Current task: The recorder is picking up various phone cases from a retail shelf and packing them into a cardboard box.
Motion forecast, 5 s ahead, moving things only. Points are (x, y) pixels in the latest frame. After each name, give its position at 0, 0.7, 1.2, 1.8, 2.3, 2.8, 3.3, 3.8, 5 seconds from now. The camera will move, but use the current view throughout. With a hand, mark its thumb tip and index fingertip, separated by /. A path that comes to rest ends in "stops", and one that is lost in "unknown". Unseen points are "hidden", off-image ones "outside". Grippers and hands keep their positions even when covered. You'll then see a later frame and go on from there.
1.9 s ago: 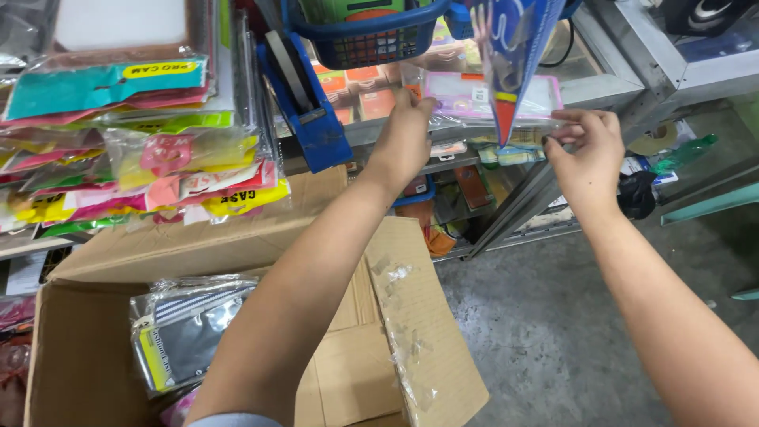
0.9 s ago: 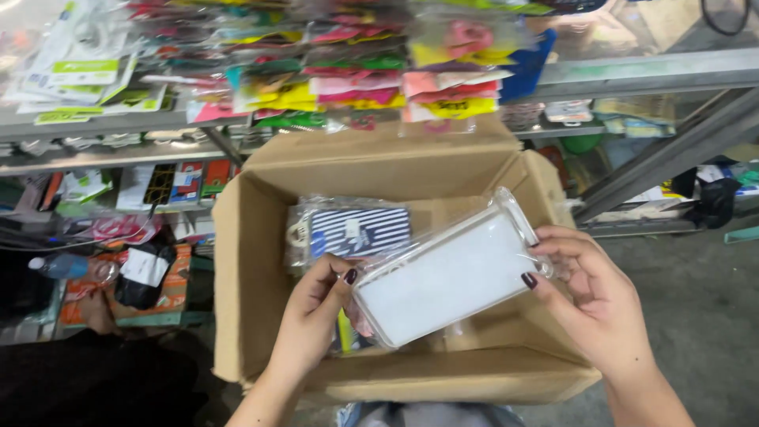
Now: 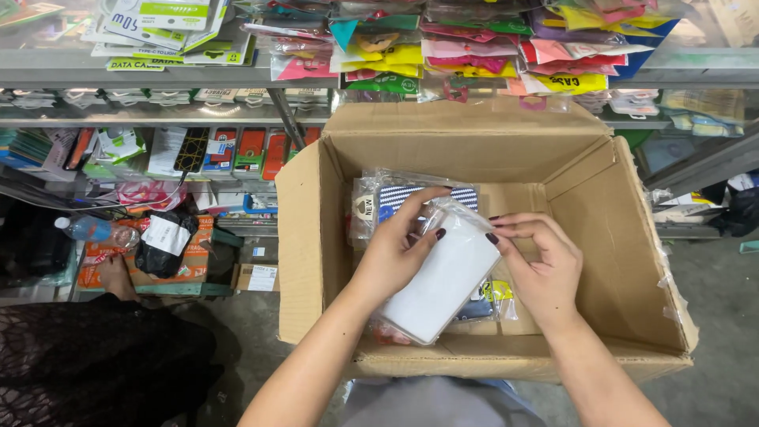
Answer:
clear phone case with white insert in plastic bag: (439, 273) (437, 271) (433, 266) (454, 259) (453, 253) (454, 276) (580, 157) outside outside
left hand: (439, 235)/(445, 192) (438, 237)/(437, 193) (427, 220)/(426, 207) (433, 228)/(415, 213) (431, 225)/(423, 221) (427, 226)/(418, 220) (501, 204)/(501, 147) outside outside
right hand: (499, 237)/(502, 232) (486, 245)/(487, 232) (495, 239)/(489, 240) (508, 228)/(504, 214) (515, 222)/(515, 214) (517, 231)/(522, 222) (702, 127)/(702, 101) outside outside

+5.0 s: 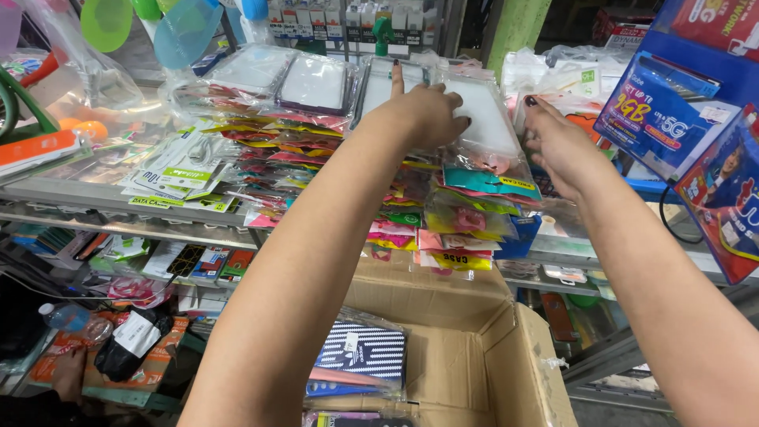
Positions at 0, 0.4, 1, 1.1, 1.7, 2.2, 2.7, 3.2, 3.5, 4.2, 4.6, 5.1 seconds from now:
blue and white striped phone case in plastic bag: (358, 351) (358, 351) (363, 344) (365, 345) (382, 382) (384, 402) (387, 372) (378, 364) (376, 361) (405, 352) (405, 349) (394, 367)
left hand: (465, 121)/(456, 99) (461, 202)/(463, 168) (345, 357)/(358, 321) (344, 356)/(357, 325) (356, 381)/(367, 369) (362, 386)/(372, 377) (396, 403)/(386, 312) (346, 338)/(395, 340) (345, 335)/(394, 341) (367, 331)/(375, 324) (370, 339)/(376, 332) (362, 341)/(358, 328)
right hand: (529, 112)/(528, 100) (547, 196)/(557, 164) (403, 385)/(394, 332) (402, 383)/(397, 332) (436, 364)/(434, 356) (454, 377)/(449, 359) (430, 372)/(426, 344) (392, 410)/(399, 357) (368, 410)/(368, 371) (441, 359)/(434, 347) (454, 359)/(445, 339) (445, 344)/(449, 331)

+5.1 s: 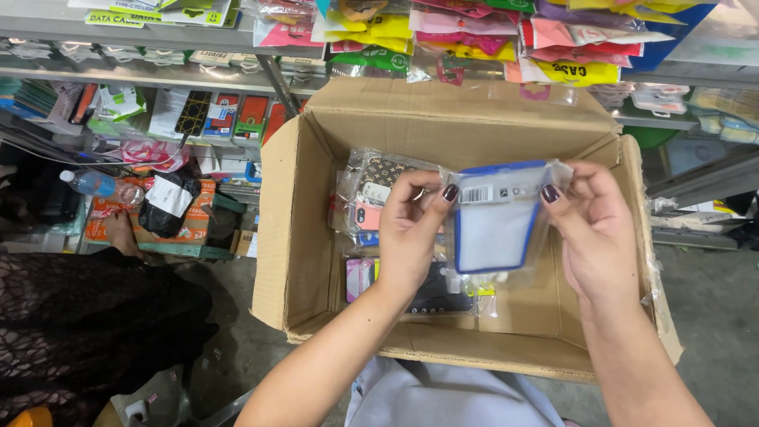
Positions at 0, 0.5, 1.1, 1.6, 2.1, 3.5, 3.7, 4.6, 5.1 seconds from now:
blue and white striped phone case in plastic bag: (498, 221) (490, 230) (490, 223) (481, 228) (447, 235) (517, 265) (498, 261) (491, 255) (483, 250)
left hand: (450, 196)/(442, 182) (428, 180)/(427, 172) (451, 199)/(422, 190) (443, 193)/(415, 171) (433, 189)/(424, 159) (453, 230)/(463, 217) (438, 218)/(438, 215) (439, 211)/(444, 185) (436, 200)/(437, 184)
right hand: (554, 193)/(562, 178) (559, 187)/(568, 180) (558, 190)/(572, 188) (549, 194)/(539, 182) (530, 219)/(548, 182) (570, 195)/(568, 180) (566, 197)/(565, 184) (567, 203)/(575, 189) (537, 203)/(539, 185)

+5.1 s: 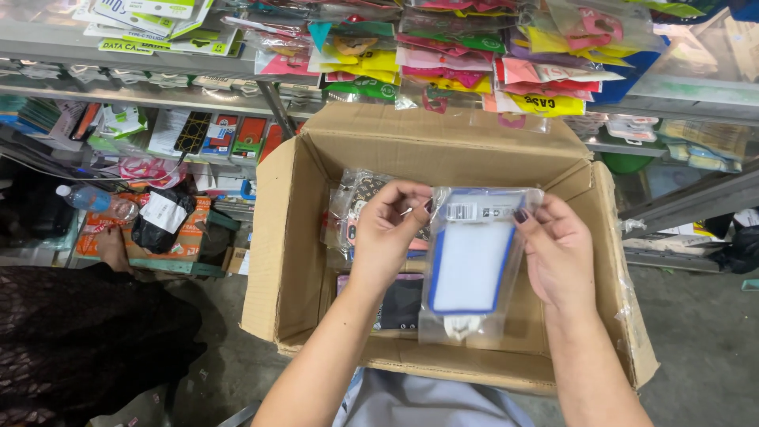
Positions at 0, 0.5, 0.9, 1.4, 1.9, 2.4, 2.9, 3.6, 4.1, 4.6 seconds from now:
blue and white striped phone case in plastic bag: (474, 257) (470, 248) (468, 242) (462, 237) (456, 241) (458, 268) (474, 280) (479, 285) (466, 268) (542, 256)
left hand: (430, 209)/(431, 194) (446, 219)/(443, 192) (460, 238)/(452, 184) (450, 230)/(436, 188) (446, 226)/(433, 188) (435, 209)/(433, 203) (439, 207)/(443, 194) (434, 229)/(444, 224) (446, 227)/(438, 217) (573, 203)/(605, 106)
right hand: (525, 214)/(527, 197) (520, 214)/(519, 215) (522, 214)/(517, 212) (525, 222)/(521, 213) (561, 206)/(547, 208) (499, 229)/(524, 177) (515, 220)/(520, 203) (520, 236)/(532, 231) (522, 226)/(534, 203) (695, 75)/(693, 59)

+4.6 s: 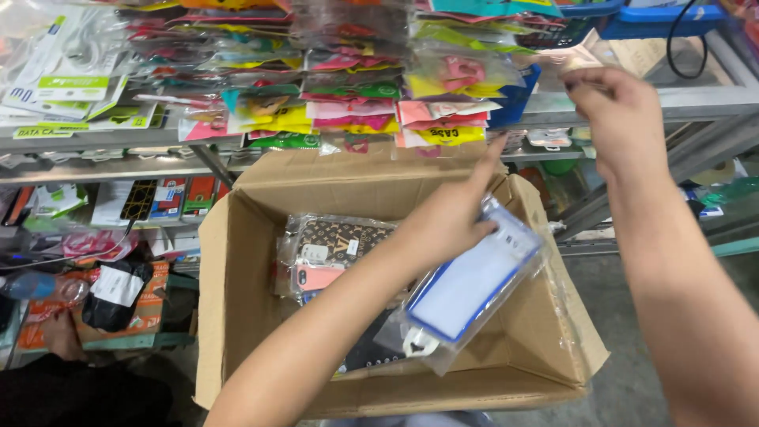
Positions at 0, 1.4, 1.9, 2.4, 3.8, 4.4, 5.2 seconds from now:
blue and white striped phone case in plastic bag: (472, 278) (499, 219) (498, 217) (490, 224) (444, 276) (401, 296) (367, 290)
left hand: (491, 223)/(496, 133) (504, 150)/(506, 77) (503, 150)/(506, 69) (501, 154)/(503, 73) (422, 257)/(413, 214) (379, 297)/(362, 259) (328, 276)/(298, 249)
right hand: (572, 92)/(568, 78) (535, 66)/(529, 57) (527, 84)/(526, 84) (524, 84)/(525, 83) (480, 286)/(493, 248) (420, 288)/(444, 265) (385, 280)/(415, 253)

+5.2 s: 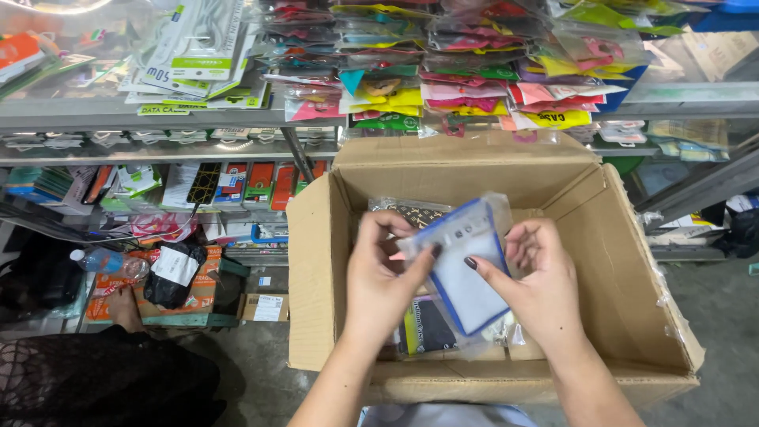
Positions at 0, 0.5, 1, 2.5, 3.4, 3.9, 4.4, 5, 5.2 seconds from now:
blue and white striped phone case in plastic bag: (467, 268) (422, 252) outside hidden hidden hidden hidden hidden hidden
brown monogram phone case with pale inside, in plastic bag: (412, 216) (412, 216) (412, 216) (412, 216) (459, 230) (467, 233) (471, 242) (438, 254) (438, 255)
pink phone case in plastic bag: (408, 258) (408, 258) (408, 258) (408, 258) (421, 279) (394, 284) (410, 303) (407, 296) (407, 296)
left hand: (432, 252)/(406, 226) (362, 222)/(358, 215) outside (433, 167)/(419, 135) (410, 246)/(400, 217) (436, 323)/(434, 292) (433, 319)/(421, 297) (433, 311)/(423, 303) (435, 312)/(424, 304)
right hand: (478, 261)/(512, 236) (481, 260)/(471, 241) outside unknown

